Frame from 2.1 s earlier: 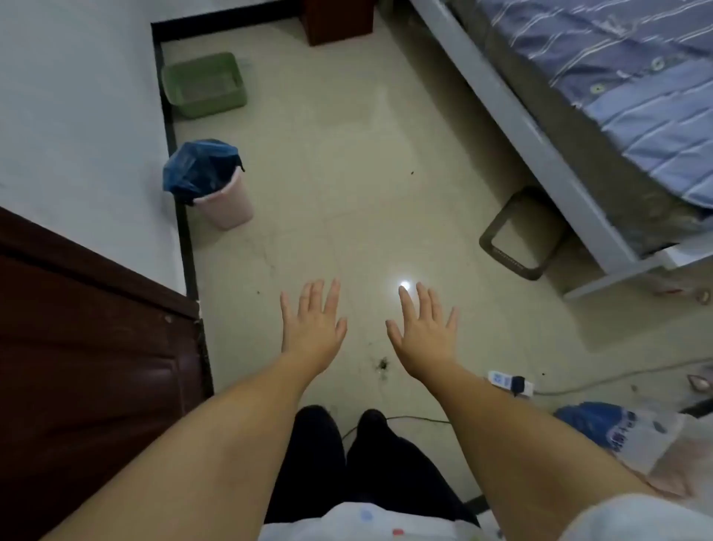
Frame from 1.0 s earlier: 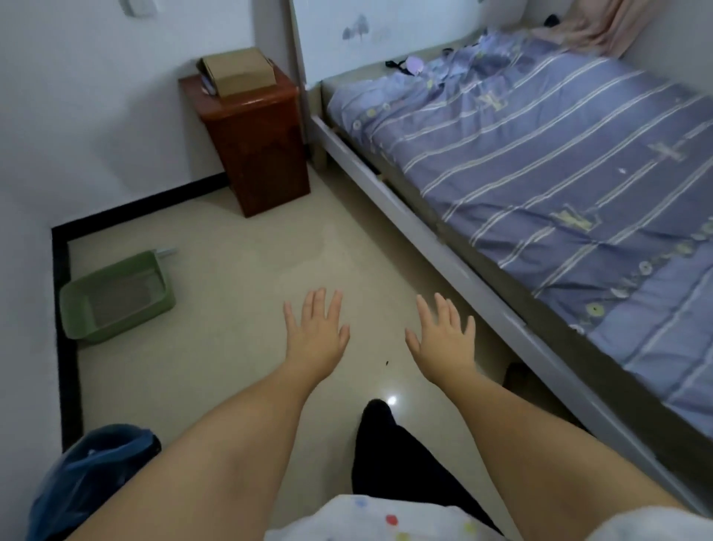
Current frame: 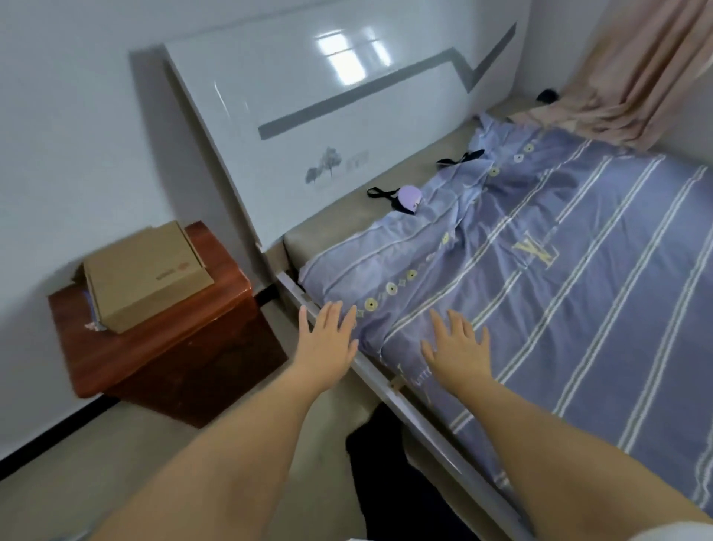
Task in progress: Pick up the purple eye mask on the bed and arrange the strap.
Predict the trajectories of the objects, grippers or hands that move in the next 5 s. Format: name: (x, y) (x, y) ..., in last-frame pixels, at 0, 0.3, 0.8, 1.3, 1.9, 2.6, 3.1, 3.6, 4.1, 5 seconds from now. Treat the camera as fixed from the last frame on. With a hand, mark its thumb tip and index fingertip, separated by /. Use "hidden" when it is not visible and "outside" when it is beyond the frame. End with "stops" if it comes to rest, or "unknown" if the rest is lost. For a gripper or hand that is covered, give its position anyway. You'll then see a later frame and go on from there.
purple eye mask: (408, 199) (408, 199) (408, 199) (397, 194) (382, 152) (247, 148) (201, 177) (201, 150) (233, 151) (292, 200)
left hand: (354, 338)/(350, 304) (372, 246)/(367, 227) (405, 206)/(397, 208) (387, 209)/(394, 205) (375, 158)/(360, 128) (267, 183)/(280, 188) (187, 205)/(178, 213) (233, 243)/(234, 264) (147, 141)/(156, 128) (253, 179)/(275, 177)
right hand: (425, 337)/(434, 307) (422, 248)/(431, 231) (407, 235)/(415, 230) (404, 244)/(415, 237) (385, 141)/(385, 149) (258, 138)/(249, 138) (218, 171)/(210, 160) (222, 142)/(217, 130) (249, 151)/(247, 142) (242, 195)/(234, 200)

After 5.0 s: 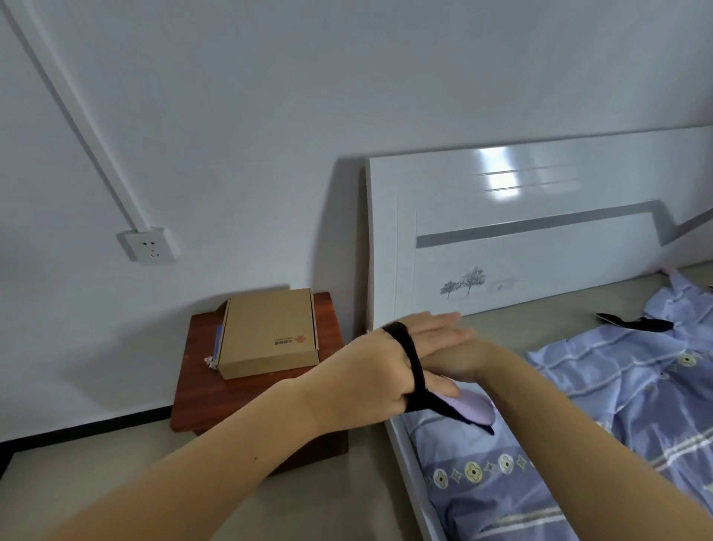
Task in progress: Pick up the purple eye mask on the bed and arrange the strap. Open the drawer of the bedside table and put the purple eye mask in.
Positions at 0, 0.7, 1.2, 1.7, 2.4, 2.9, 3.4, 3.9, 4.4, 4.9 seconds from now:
purple eye mask: (463, 404) (400, 349) (337, 367) (246, 410) (312, 408) (308, 407) (321, 469) (260, 452) (235, 449) (219, 427)
wooden drawer with red-brown front: hidden hidden hidden (235, 394) (283, 424) (280, 427) (293, 470) (311, 459) stops
left hand: (435, 380)/(456, 377) (357, 344)/(370, 318) (299, 370)/(325, 357) (231, 414)/(248, 407) (218, 444)/(203, 428) (203, 452)/(193, 431) (197, 525)/(195, 497) (250, 471)/(249, 459) (223, 456)/(219, 458) (286, 390)/(287, 379)
right hand: (400, 352)/(387, 348) (383, 335)/(372, 332) (331, 340)/(328, 357) (277, 416)/(252, 405) (334, 407)/(335, 400) (333, 408)/(334, 406) (347, 475)/(345, 472) (279, 459)/(271, 456) (251, 445)/(259, 429) (335, 386)/(346, 383)

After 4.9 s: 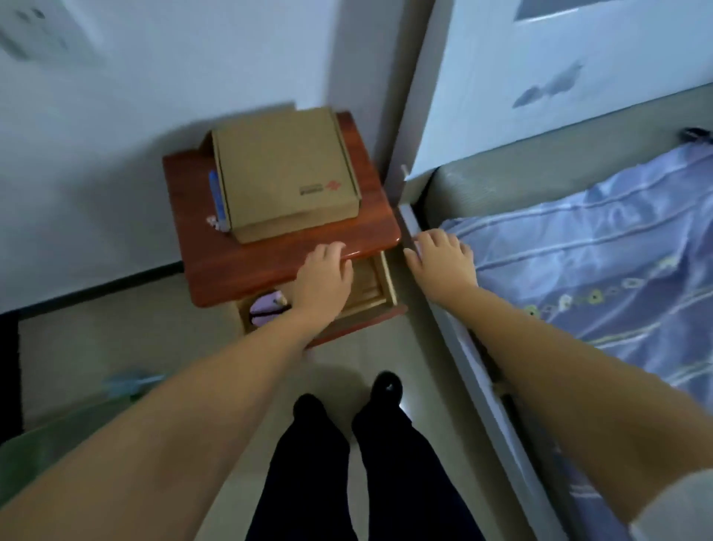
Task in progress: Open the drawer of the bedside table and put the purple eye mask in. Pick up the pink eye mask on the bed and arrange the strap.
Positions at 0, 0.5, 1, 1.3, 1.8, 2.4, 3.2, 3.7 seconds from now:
pink eye mask: (697, 135) (697, 135) (697, 135) (697, 135) (704, 164) (669, 193) outside (598, 148)
left hand: (346, 259)/(341, 244) (622, 185)/(613, 167) (670, 185)/(664, 178) (676, 168)/(688, 154) (697, 157)/(687, 161) outside outside (671, 365)/outside
right hand: (408, 249)/(416, 242) (701, 215)/(701, 202) outside/(709, 208) (665, 199)/(672, 196) (661, 201)/(671, 196) outside outside outside

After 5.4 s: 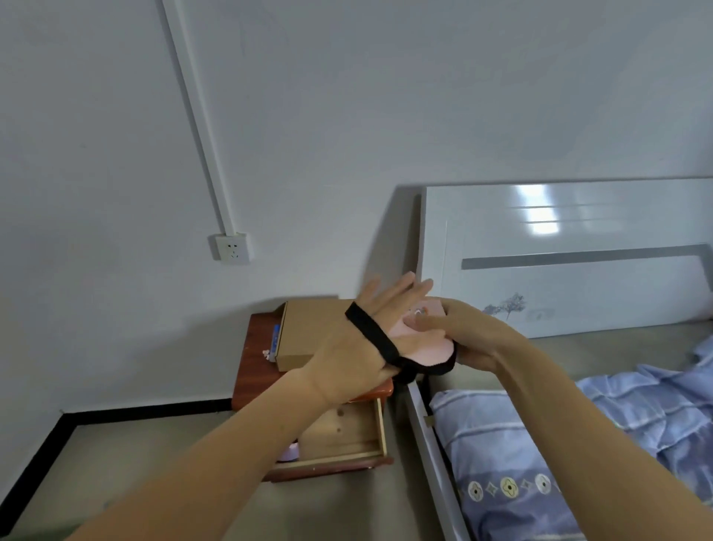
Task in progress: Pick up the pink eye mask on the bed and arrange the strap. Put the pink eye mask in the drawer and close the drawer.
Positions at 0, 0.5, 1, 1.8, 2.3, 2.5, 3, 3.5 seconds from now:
pink eye mask: (423, 338) (431, 358) (438, 379) (365, 354) (332, 442) (328, 428) stops
wooden drawer with red-brown front: (329, 445) (329, 445) (329, 445) (329, 445) (329, 445) (329, 445) (329, 445) (329, 476)

